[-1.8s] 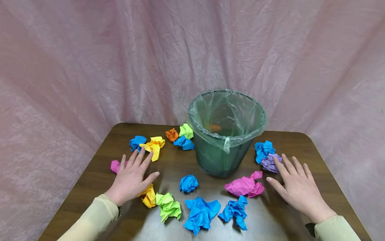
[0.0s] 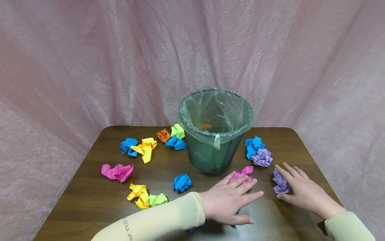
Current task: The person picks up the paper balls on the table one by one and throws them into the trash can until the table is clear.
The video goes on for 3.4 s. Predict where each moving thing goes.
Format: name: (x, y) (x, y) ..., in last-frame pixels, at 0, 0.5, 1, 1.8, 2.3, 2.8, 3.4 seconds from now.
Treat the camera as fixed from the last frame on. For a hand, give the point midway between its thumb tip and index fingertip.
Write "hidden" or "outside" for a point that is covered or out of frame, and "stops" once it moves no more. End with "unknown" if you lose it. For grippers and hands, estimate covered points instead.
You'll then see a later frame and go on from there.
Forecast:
purple paper ball: (280, 181) (280, 181) (279, 186) (287, 178) (296, 158) (288, 131) (242, 104)
right hand: (273, 180) (272, 181) (270, 184) (279, 174) (289, 157) (282, 132) (235, 108)

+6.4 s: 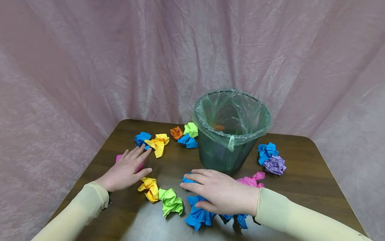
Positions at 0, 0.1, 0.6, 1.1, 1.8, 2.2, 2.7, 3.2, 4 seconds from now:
pink paper ball: (128, 161) (128, 161) (128, 161) (136, 162) (137, 165) (139, 165) (138, 169) (136, 170) (139, 160)
right hand: (187, 195) (185, 194) (176, 192) (168, 192) (164, 189) (162, 188) (157, 184) unknown

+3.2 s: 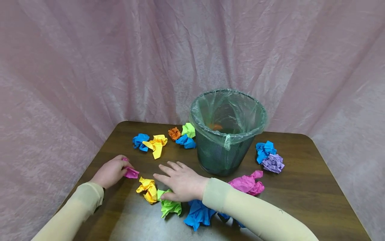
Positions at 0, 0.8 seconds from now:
pink paper ball: (131, 171) (131, 160)
left hand: (130, 170) (135, 162)

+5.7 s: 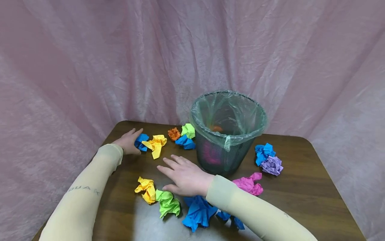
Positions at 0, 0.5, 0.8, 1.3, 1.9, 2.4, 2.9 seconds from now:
blue paper ball: (142, 142) (140, 144) (138, 145) (135, 148) (133, 151) (130, 154) (125, 147)
left hand: (141, 140) (144, 146) (143, 144) (136, 148) (132, 151) (128, 153) (125, 147)

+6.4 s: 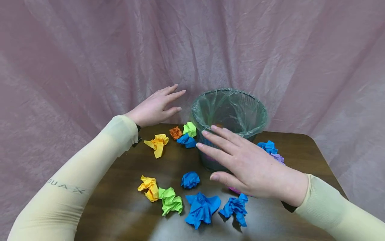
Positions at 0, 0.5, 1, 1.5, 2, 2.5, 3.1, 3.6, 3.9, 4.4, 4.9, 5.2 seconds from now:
yellow paper ball: (158, 145) (158, 145) (158, 145) (158, 145) (160, 148) (157, 152) (152, 152) (150, 152) (149, 152) (147, 149) (150, 139) (154, 125)
left hand: (182, 101) (170, 117) (163, 136) (163, 142) (162, 148) (159, 152) (154, 153) (151, 152) (150, 153) (147, 149) (152, 140) (156, 127)
right hand: (203, 160) (189, 176) (176, 180) (168, 174) (166, 173) unknown

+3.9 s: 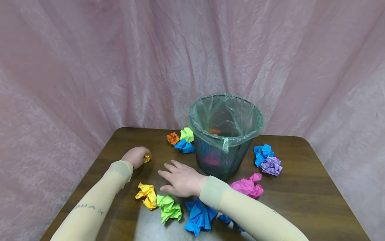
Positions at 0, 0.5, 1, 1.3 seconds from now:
yellow paper ball: (147, 158) (144, 155) (148, 145) (152, 131)
left hand: (147, 159) (145, 155) (150, 145) (153, 133)

